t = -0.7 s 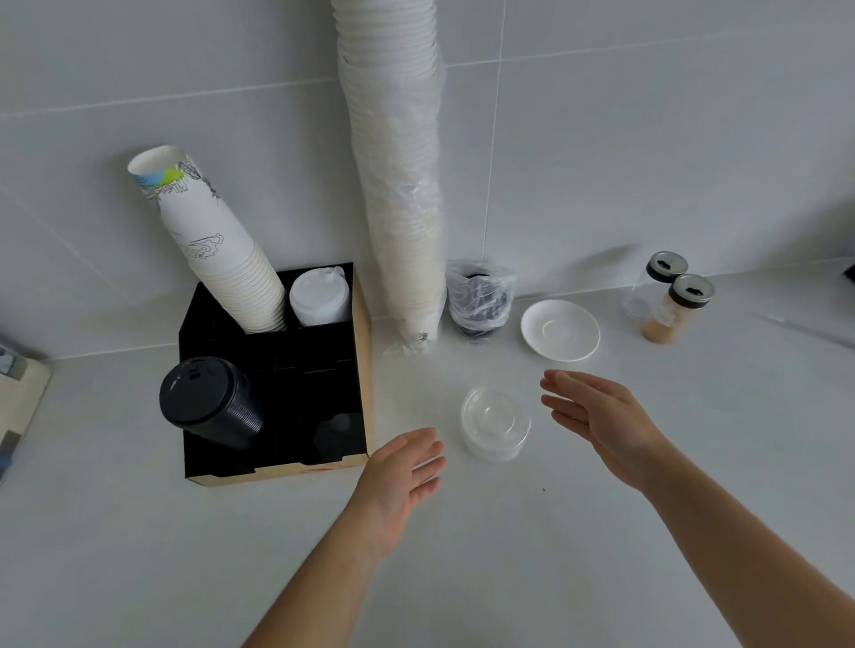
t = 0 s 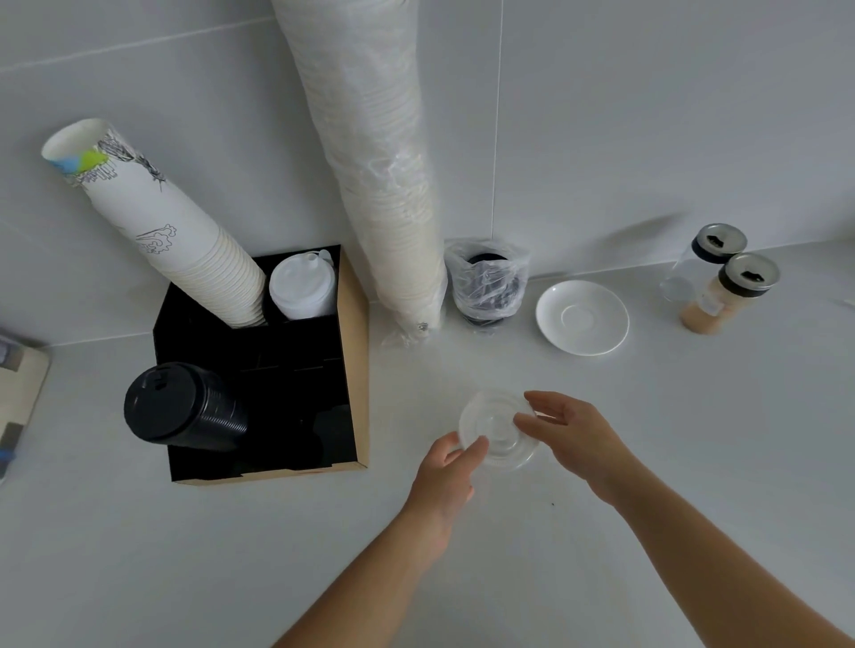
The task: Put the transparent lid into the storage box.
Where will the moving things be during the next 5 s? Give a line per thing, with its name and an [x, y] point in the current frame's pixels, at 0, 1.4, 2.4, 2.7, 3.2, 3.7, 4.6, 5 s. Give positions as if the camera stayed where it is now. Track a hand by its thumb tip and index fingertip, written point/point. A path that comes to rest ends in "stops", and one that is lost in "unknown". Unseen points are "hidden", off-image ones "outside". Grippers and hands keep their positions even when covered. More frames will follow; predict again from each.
stack of transparent plastic lids: [498, 429] [443, 447] [281, 426] [276, 410] [298, 414] [305, 412] [322, 403] [325, 402]
left hand: [486, 437]/[477, 432] [425, 470]/[415, 455] [260, 453]/[265, 432] [252, 427]/[270, 413] [275, 423]/[280, 425] [285, 424]/[298, 427] [303, 398]/[318, 409] [305, 398]/[311, 410]
right hand: [514, 419]/[521, 395] [462, 429]/[456, 428] [286, 409]/[291, 403] [281, 392]/[286, 385] [296, 403]/[307, 395] [309, 391]/[319, 399] [343, 394]/[338, 376] [339, 397]/[319, 395]

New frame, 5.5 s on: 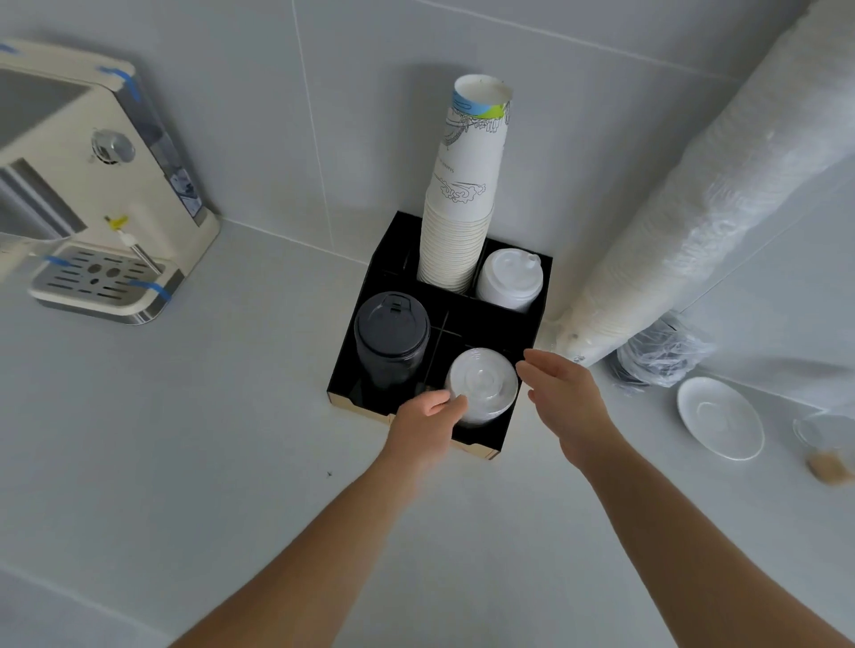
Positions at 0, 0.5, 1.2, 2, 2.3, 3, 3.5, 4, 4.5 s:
left hand: [465, 401]/[457, 393] [350, 373]/[343, 366] [370, 318]/[357, 347] [384, 316]/[383, 339] [386, 316]/[385, 337] [378, 308]/[379, 338] [457, 313]/[440, 281] [543, 299]/[506, 272] [520, 285]/[509, 279]
right hand: [516, 366]/[521, 354] [445, 341]/[451, 327] [397, 315]/[387, 309] [405, 311]/[397, 307] [410, 313]/[403, 310] [422, 321]/[421, 315] [481, 304]/[491, 291] [547, 295]/[559, 283] [514, 291]/[531, 264]

